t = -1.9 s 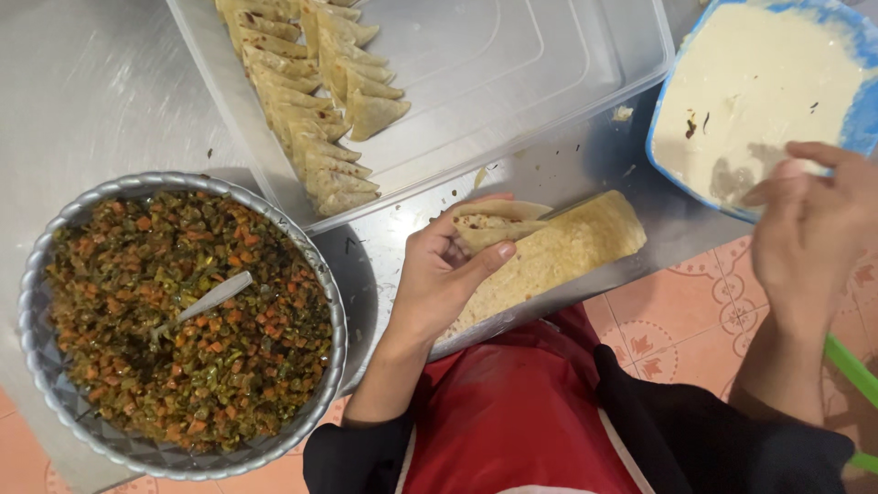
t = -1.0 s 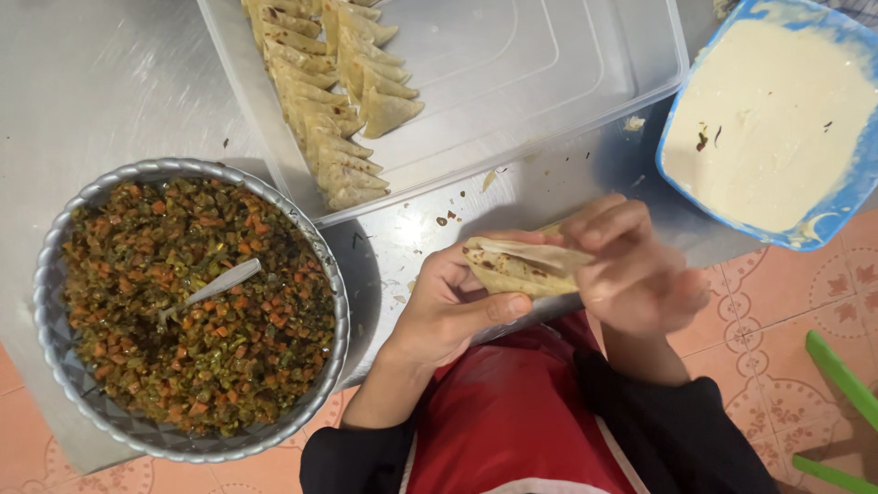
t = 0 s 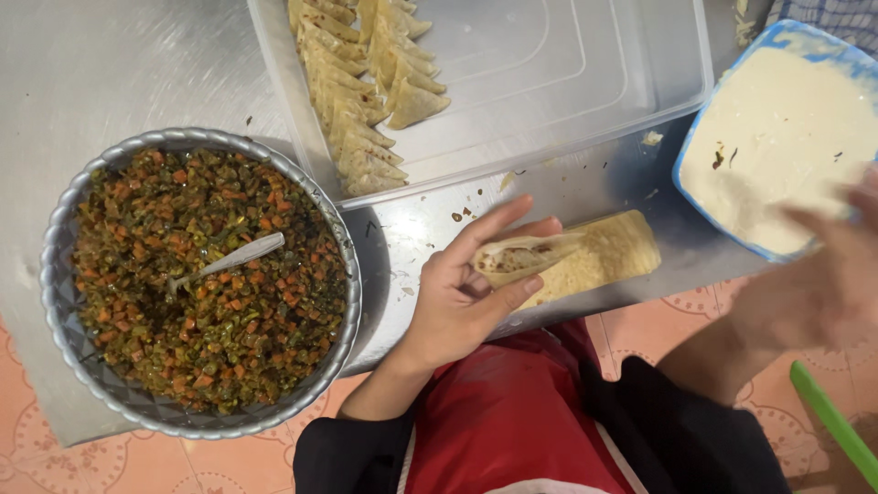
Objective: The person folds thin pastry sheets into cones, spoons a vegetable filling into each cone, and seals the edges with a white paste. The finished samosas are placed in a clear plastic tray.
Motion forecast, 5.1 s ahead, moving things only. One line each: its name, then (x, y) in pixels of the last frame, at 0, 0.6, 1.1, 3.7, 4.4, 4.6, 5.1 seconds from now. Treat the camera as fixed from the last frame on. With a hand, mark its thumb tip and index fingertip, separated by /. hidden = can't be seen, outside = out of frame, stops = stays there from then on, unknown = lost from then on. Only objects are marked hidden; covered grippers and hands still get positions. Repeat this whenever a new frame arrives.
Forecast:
folded triangular samosa: (521, 258) (519, 255) (487, 273) hidden hidden hidden hidden
thin pastry sheet: (587, 261) (587, 261) (587, 261) (587, 261) (551, 292) (574, 262) (614, 221)
left hand: (533, 285)/(523, 201) (532, 277)/(521, 213) (506, 279)/(490, 220) (454, 289)/(440, 257) (548, 297)/(530, 255) (586, 264)/(578, 258) (570, 259)/(564, 220)
right hand: (840, 285)/(726, 217) (611, 238)/(582, 230) (522, 276)/(500, 214) unknown

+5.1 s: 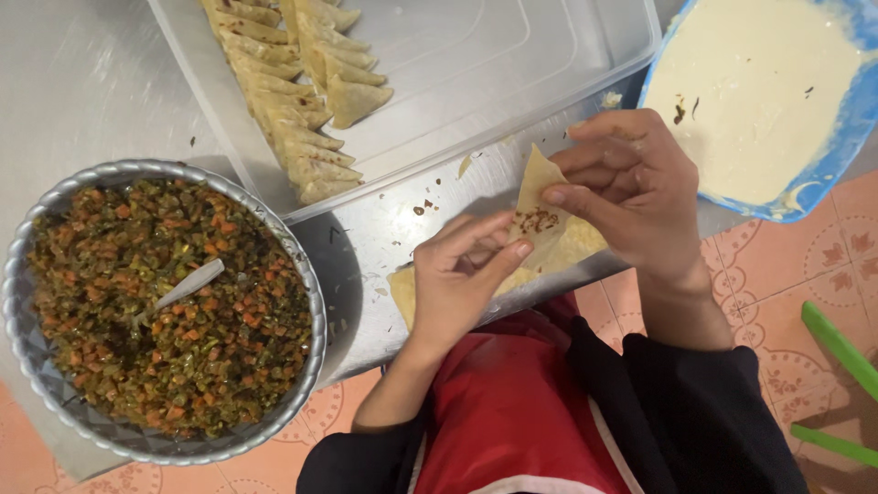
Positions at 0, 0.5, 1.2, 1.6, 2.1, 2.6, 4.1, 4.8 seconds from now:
thin pastry sheet: (540, 213) (551, 231) (533, 239) (569, 317) (494, 220) (229, 342) (140, 335) (100, 387)
metal spoon: (178, 291) (178, 291) (178, 291) (178, 291) (178, 291) (178, 291) (175, 259) (160, 269)
left hand: (524, 249)/(515, 209) (518, 265)/(513, 234) (489, 266)/(517, 231) (553, 367)/(553, 321) (487, 334)/(467, 257) (252, 410)/(151, 375) (163, 364)/(42, 383) (125, 381)/(60, 409)
right hand: (559, 188)/(585, 133) (579, 248)/(578, 172) (547, 211)/(559, 183) (563, 318)/(535, 278) (517, 298)/(468, 259) (227, 243)/(136, 233) (180, 279)/(183, 266) (156, 258)/(134, 264)

